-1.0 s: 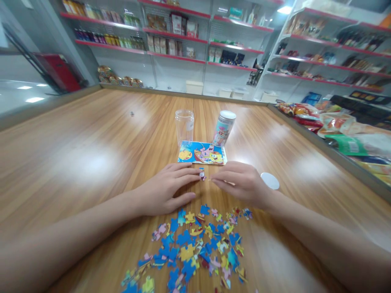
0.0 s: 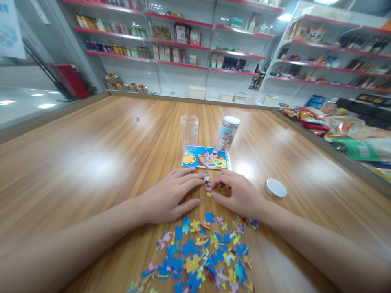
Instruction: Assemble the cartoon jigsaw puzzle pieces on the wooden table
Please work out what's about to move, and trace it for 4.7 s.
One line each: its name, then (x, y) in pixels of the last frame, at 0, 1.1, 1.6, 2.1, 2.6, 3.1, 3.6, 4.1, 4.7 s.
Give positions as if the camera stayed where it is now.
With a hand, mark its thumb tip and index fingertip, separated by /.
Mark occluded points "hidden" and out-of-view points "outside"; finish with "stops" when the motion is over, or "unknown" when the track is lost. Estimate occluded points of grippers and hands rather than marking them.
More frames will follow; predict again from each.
left hand: (198, 201)/(208, 184) (198, 202)/(210, 185) (197, 200)/(210, 185) (196, 201)/(210, 186) (196, 204)/(210, 187) (194, 202)/(208, 186) (194, 201)/(209, 188) (201, 248)/(216, 253) (201, 290)/(223, 289)
right hand: (215, 192)/(212, 189) (215, 190)/(210, 188) (215, 191)/(211, 190) (223, 192)/(228, 191) (221, 215)/(222, 199) (230, 236)/(221, 204) (222, 225)/(220, 203) (225, 241)/(219, 206) (234, 262)/(213, 202)

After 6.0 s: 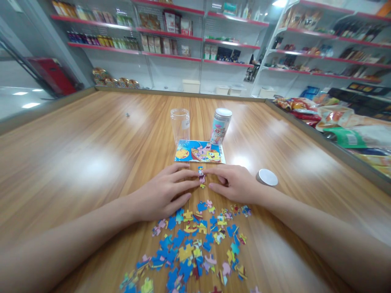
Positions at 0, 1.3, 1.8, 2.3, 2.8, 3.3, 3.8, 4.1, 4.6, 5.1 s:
pink and yellow-green puzzle piece: (210, 206) (210, 206) (210, 206) (210, 199) (211, 193) (211, 191) (211, 202) stops
red, pink and yellow puzzle piece: (235, 208) (235, 208) (235, 208) (235, 208) (235, 208) (235, 208) (235, 208) (235, 208) (224, 191) (216, 178)
right hand: (211, 185)/(204, 172) (210, 201)/(204, 173) (215, 211)/(213, 186) (213, 207)/(213, 187) (213, 197)/(212, 189) (213, 193)/(213, 187) (213, 203)/(209, 198) (216, 203)/(213, 195) (230, 209)/(226, 200) (214, 184)/(215, 179)

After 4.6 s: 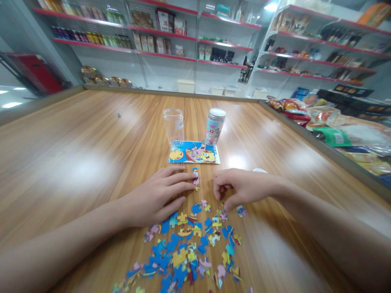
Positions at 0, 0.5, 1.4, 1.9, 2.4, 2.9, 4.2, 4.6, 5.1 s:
red, pink and yellow puzzle piece: (219, 192) (211, 179) (203, 185) stops
left hand: (182, 198)/(196, 190) (182, 198)/(198, 189) (183, 198)/(200, 187) (183, 198)/(199, 189) (183, 199)/(199, 188) (183, 198)/(199, 188) (183, 198)/(200, 187) (183, 198)/(199, 187) (183, 198)/(203, 182)
right hand: (225, 210)/(221, 200) (209, 184)/(210, 180) (210, 183)/(203, 183) (213, 184)/(203, 187) (218, 181)/(209, 176) (213, 187)/(202, 190) (213, 188)/(200, 189) (214, 186)/(197, 185) (227, 185)/(211, 177)

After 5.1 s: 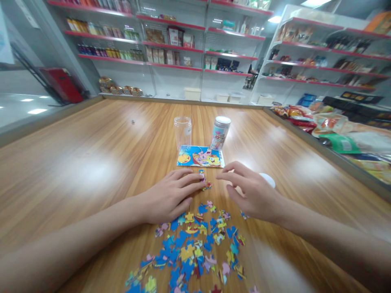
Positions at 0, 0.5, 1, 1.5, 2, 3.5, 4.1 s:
right hand: (231, 187)/(216, 180) (319, 244)/(302, 235) (207, 180)/(213, 181) (212, 188)/(210, 184) (212, 181)/(203, 184) (212, 185)/(208, 180) (210, 187)/(207, 188)

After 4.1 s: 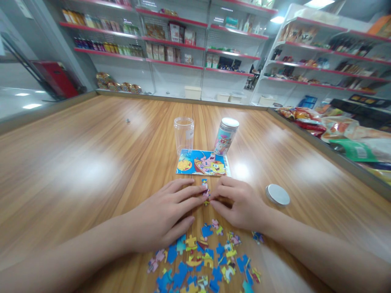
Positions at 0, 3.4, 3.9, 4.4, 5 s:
joined puzzle section with pink cartoon face: (205, 186) (205, 186) (205, 186) (205, 186) (204, 196)
pink puzzle piece with yellow end: (207, 202) (207, 202) (207, 202) (207, 202) (207, 214)
red, pink and yellow puzzle piece: (211, 197) (209, 195) (209, 195) (209, 195) (210, 205)
left hand: (191, 217)/(211, 199) (193, 216)/(211, 199) (193, 216)/(211, 199) (193, 217)/(210, 200) (192, 223)/(211, 213)

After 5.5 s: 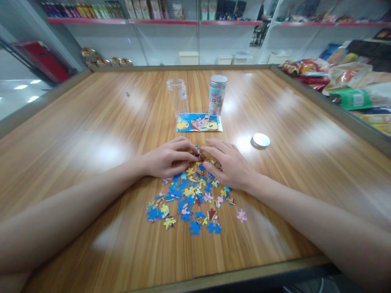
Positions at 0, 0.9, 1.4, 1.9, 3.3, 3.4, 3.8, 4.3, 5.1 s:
right hand: (206, 163)/(201, 150) (206, 164)/(202, 158) (206, 164)/(202, 158) (207, 163)/(202, 158) (209, 161)/(205, 159) (209, 161)/(205, 159) (209, 160)/(204, 159) (219, 149)/(214, 153) (222, 130)/(219, 135)

